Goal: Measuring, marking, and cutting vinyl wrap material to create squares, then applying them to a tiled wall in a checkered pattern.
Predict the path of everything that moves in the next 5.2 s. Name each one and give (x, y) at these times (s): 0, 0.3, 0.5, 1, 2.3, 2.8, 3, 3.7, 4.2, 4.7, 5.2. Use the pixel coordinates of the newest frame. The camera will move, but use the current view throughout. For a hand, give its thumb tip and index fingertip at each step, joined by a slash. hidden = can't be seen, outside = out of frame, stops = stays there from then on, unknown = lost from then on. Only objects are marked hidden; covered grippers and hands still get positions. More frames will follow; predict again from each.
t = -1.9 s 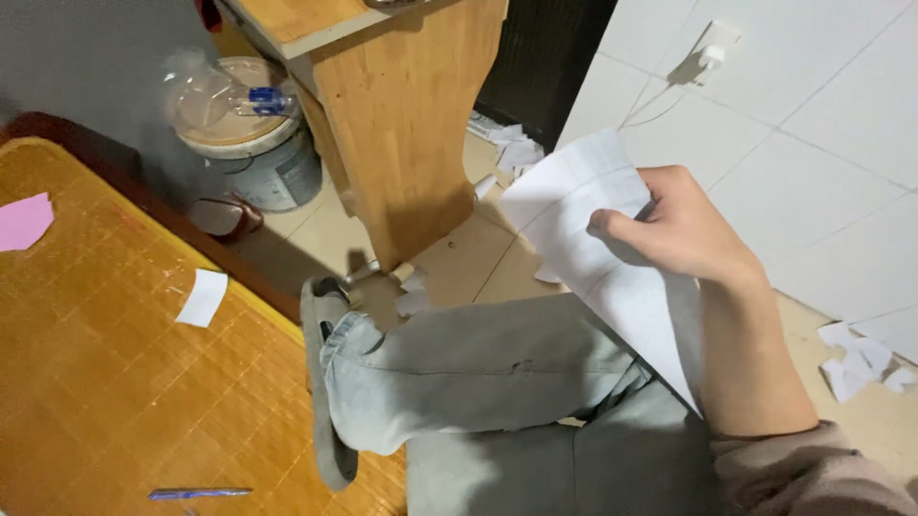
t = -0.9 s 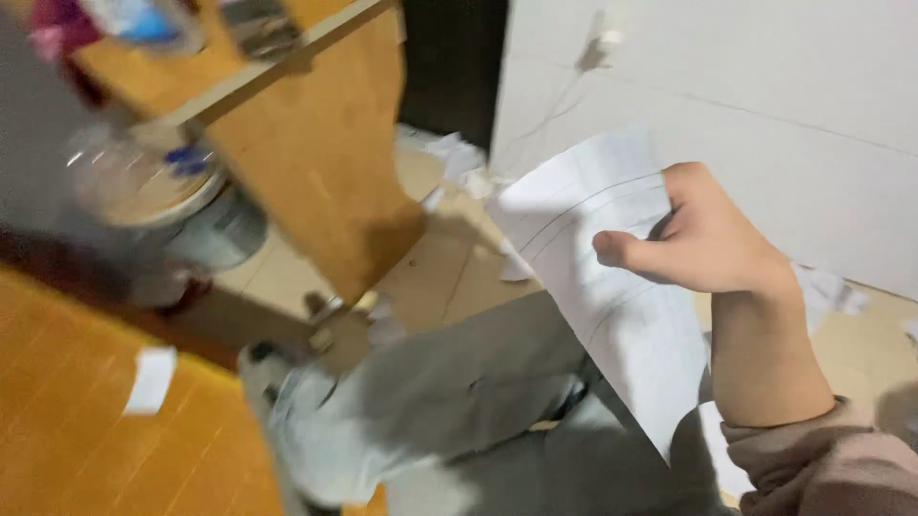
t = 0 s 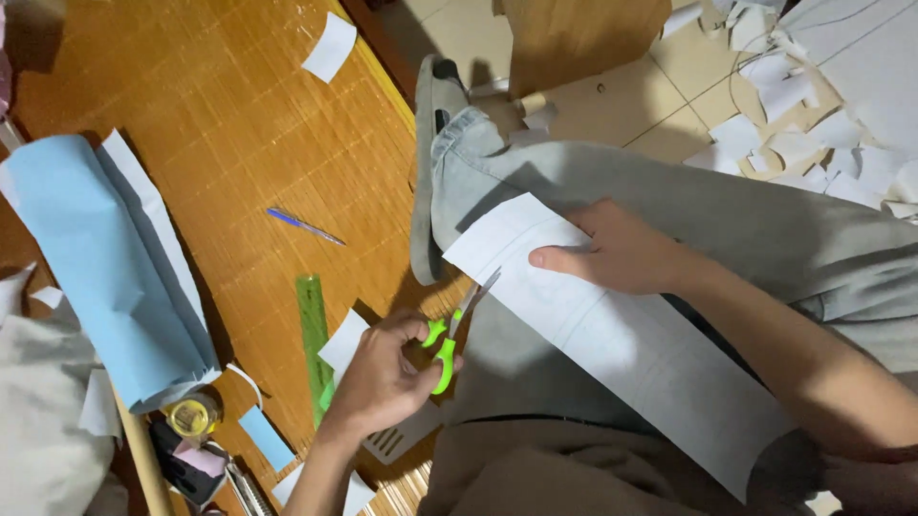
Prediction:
left hand: (448, 361)/(429, 364) (432, 365)/(420, 356) (433, 370)/(421, 364) (435, 371)/(416, 373) (431, 372)/(412, 378) (432, 376)/(414, 377) (431, 377)/(415, 382) (435, 374)/(419, 381) (431, 374)/(414, 384) (426, 371)/(415, 382) (438, 360)/(427, 365)
right hand: (535, 256)/(551, 262) (537, 269)/(563, 279) (539, 268)/(554, 277) (541, 268)/(577, 275) (543, 272)/(588, 272) (543, 272)/(578, 276) (542, 273)/(597, 269) (543, 274)/(598, 265) (542, 275)/(599, 268) (542, 277)/(604, 262) (541, 276)/(579, 276)

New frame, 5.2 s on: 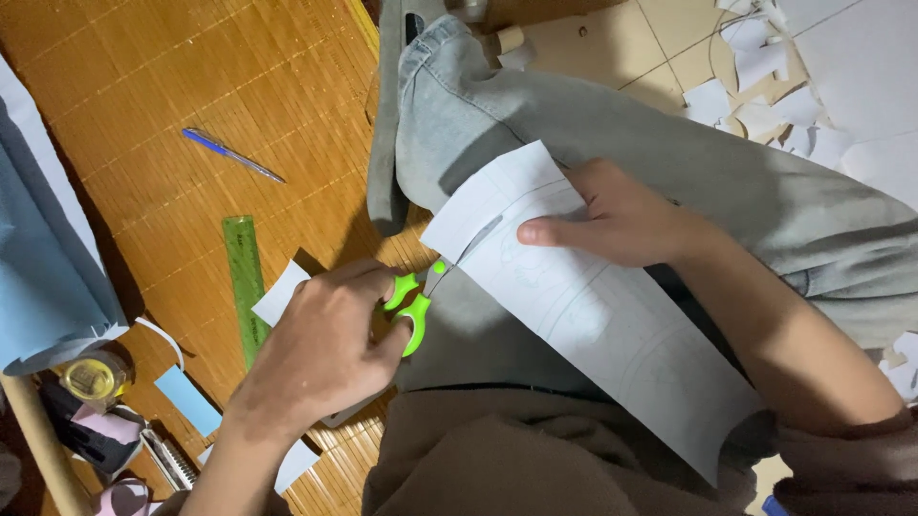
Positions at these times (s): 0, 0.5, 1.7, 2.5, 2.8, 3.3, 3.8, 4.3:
green-handled scissors: (435, 275) (439, 273) (438, 283) (433, 271) (437, 270) (436, 268) (438, 273) (306, 222)
long white-backed vinyl sheet: (592, 308) (595, 308) (609, 322) (623, 335) (620, 335) (620, 335) (623, 336) (602, 314)
left hand: (401, 322)/(388, 326) (407, 317)/(401, 309) (425, 297)/(426, 267) (425, 301)/(431, 280) (429, 296)/(436, 279) (418, 300)/(446, 272) (430, 289)/(428, 296) (348, 251)/(369, 265)
right hand: (526, 230)/(566, 233) (524, 230)/(540, 236) (520, 244)/(521, 240) (511, 252)/(519, 262) (512, 250)/(526, 261) (507, 252)/(550, 258) (508, 250)/(514, 263) (512, 217)/(540, 229)

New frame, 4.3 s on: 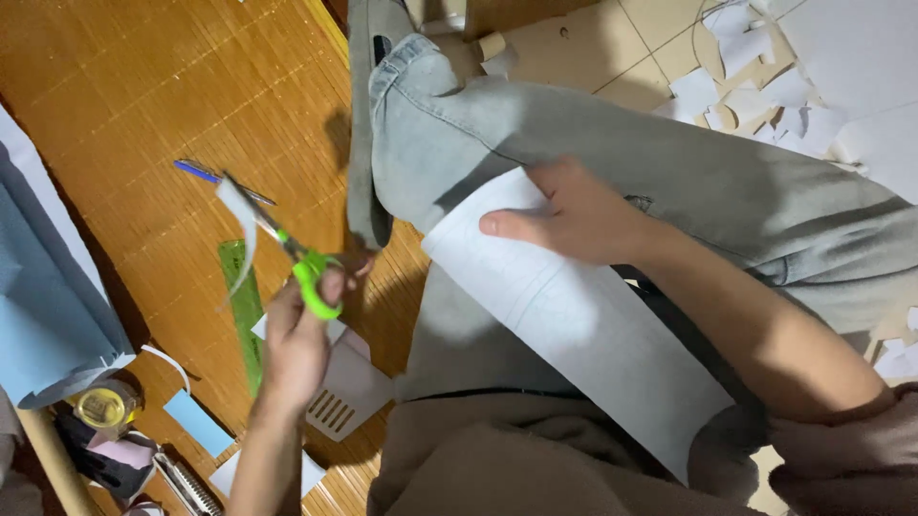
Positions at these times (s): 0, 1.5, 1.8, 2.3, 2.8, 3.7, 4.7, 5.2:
green-handled scissors: (288, 245) (394, 304) (414, 303) (421, 307) (423, 313) stops
long white-backed vinyl sheet: (579, 315) (520, 235) (510, 237) (516, 234) (514, 234) (509, 224) (503, 218) (504, 217)
narrow white vinyl strip: (241, 229) (282, 204) stops
left hand: (329, 271)/(354, 282) (388, 347)/(388, 342) (385, 358)/(374, 358) (391, 367)/(379, 363) (393, 375)/(372, 374) (390, 374)/(373, 369) (393, 379)/(375, 372) (393, 382)/(371, 373)
right hand: (485, 226)/(516, 236) (525, 213)/(528, 171) (523, 242)/(505, 177) (536, 254)/(522, 178) (538, 255)/(524, 174) stops

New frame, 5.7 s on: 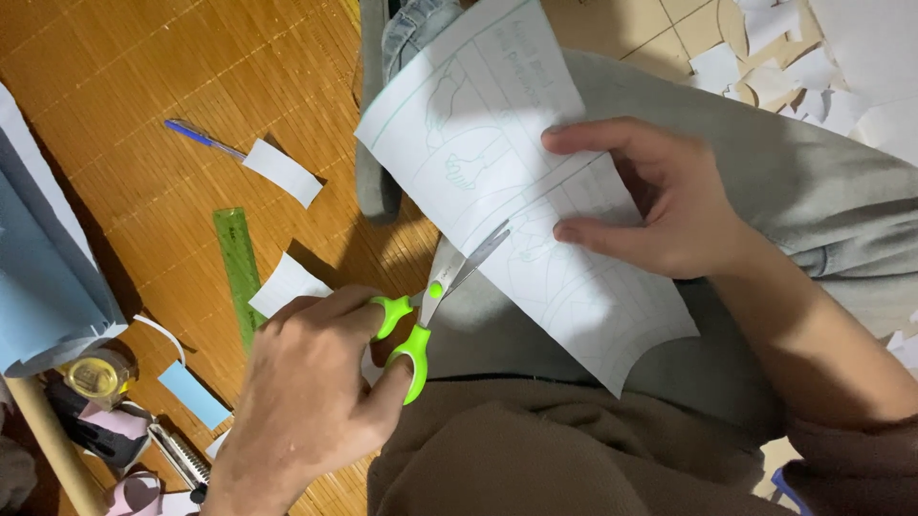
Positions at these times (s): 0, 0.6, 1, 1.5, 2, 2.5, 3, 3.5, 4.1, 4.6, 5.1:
green-handled scissors: (432, 297) (431, 306) (430, 304) (429, 306) (428, 311) (427, 312) (441, 302) (447, 299) (443, 319) (444, 325) (438, 325)
long white-backed vinyl sheet: (528, 198) (527, 201) (529, 200) (526, 202) (528, 208) (529, 207) (524, 210) (518, 217) (516, 245) (516, 252) (517, 253)
left hand: (401, 367)/(382, 353) (394, 373)/(369, 361) (393, 370)/(370, 359) (393, 374)/(372, 360) (391, 371)/(366, 367) (384, 366)/(359, 372) (401, 361)/(375, 360) (404, 358)/(387, 350) (411, 353)/(392, 341) stops
right hand: (560, 232)/(558, 144) (560, 238)/(558, 149) (562, 238)/(561, 149) (561, 239)/(559, 152) (565, 244)/(555, 152) (568, 244)/(560, 151) (566, 250)/(557, 155) (561, 256)/(551, 162) (555, 271)/(538, 179) (553, 273)/(533, 187) (554, 274)/(533, 187)

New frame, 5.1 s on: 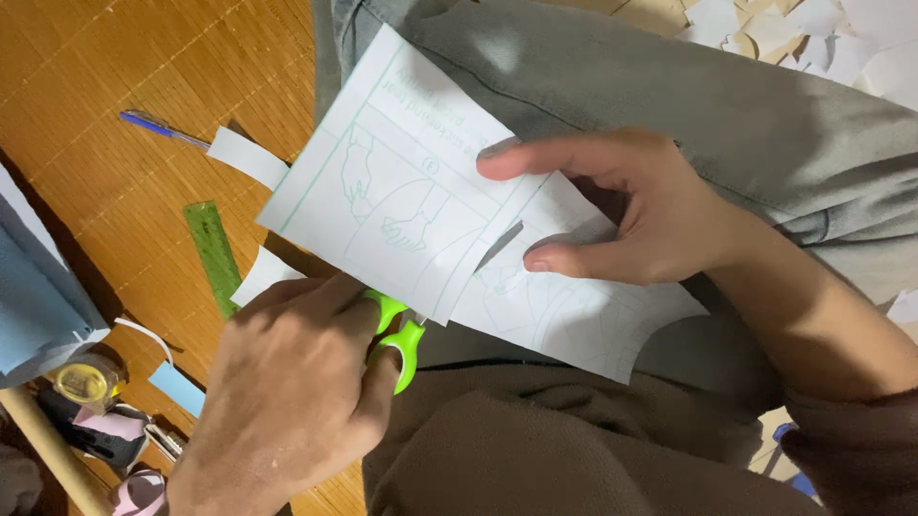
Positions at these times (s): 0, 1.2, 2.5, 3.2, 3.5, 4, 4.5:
green-handled scissors: (415, 318) (430, 334) (441, 320) (234, 286) (250, 300) (205, 357) (205, 357)
long white-backed vinyl sheet: (495, 236) (503, 269) (546, 308) (362, 191) (202, 266) stops
blue vinyl square with white backing: hidden hidden (376, 199) outside outside (544, 190) (499, 222)
left hand: (388, 354)/(372, 344) (398, 358)/(358, 361) (405, 347)/(358, 355) (250, 307)/(242, 323) (245, 338)/(253, 334) (208, 251)/(173, 225) (442, 256)/(422, 216)
right hand: (531, 259)/(502, 166) (508, 272)/(490, 177) (501, 283)/(477, 190) (332, 116)/outside (214, 93)/outside (603, 162)/(637, 213) (576, 199)/(598, 242)

